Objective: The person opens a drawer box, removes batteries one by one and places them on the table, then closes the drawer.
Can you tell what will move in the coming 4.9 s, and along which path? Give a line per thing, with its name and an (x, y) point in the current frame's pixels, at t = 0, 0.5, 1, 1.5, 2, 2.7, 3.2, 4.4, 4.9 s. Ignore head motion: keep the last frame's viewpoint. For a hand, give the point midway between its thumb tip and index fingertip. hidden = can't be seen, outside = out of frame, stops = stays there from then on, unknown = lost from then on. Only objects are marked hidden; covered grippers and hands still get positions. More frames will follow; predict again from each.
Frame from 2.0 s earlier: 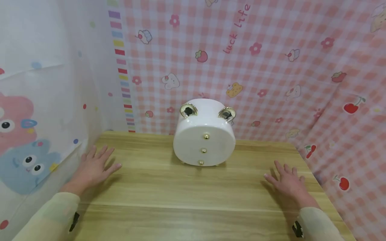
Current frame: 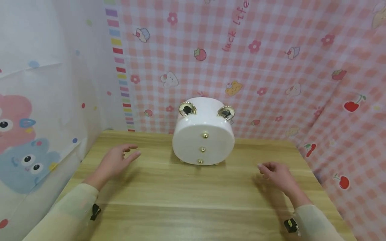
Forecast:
left hand: (141, 148) (149, 143) (156, 136) (165, 131) (173, 123) (182, 113) (185, 111) stops
right hand: (255, 164) (250, 164) (243, 163) (235, 163) (228, 162) (215, 154) (205, 143) (203, 134) (203, 134)

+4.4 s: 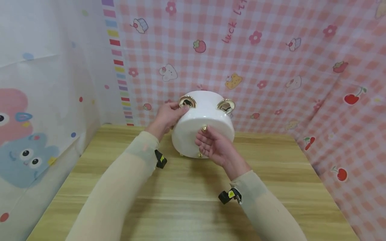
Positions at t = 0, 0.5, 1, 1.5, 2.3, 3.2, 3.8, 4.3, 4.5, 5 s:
white drawer with gold knob: (204, 127) (204, 127) (204, 127) (205, 127) (205, 129) (204, 131) (204, 133) (204, 134) (204, 135) (205, 138)
right hand: (202, 128) (203, 128) (203, 128) (204, 129) (204, 131) (203, 136) (204, 140) (203, 144) (203, 146) (203, 150)

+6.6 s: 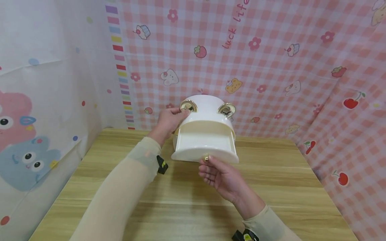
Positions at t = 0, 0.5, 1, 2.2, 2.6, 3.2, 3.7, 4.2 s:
right hand: (203, 158) (204, 160) (203, 162) (204, 162) (209, 163) (202, 144) (193, 157) (192, 156)

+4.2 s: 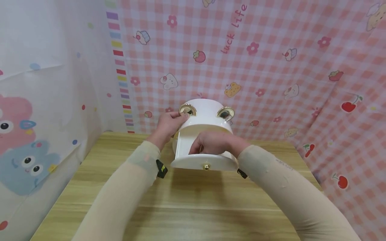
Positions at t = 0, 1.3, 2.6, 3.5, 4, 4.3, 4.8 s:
black and gold battery: hidden hidden (200, 150) (202, 149) (206, 143) (211, 140) (238, 131)
right hand: (192, 159) (198, 158) (198, 151) (200, 150) (203, 144) (209, 142) (234, 132)

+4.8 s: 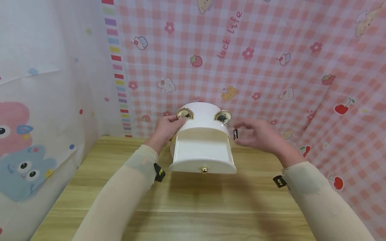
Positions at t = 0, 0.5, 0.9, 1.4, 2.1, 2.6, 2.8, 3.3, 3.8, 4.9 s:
black and gold battery: (235, 134) (246, 147) (243, 164) (241, 173) stops
right hand: (231, 135) (242, 147) (238, 163) (237, 171) stops

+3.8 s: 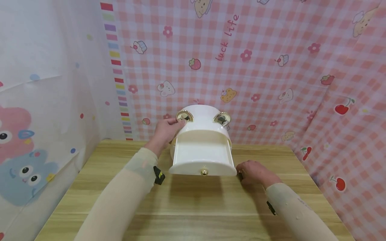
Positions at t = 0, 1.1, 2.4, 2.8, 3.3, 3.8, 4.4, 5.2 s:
right hand: (237, 176) (236, 175) (216, 151) (204, 157) (197, 162) (192, 162) (180, 167) (183, 167)

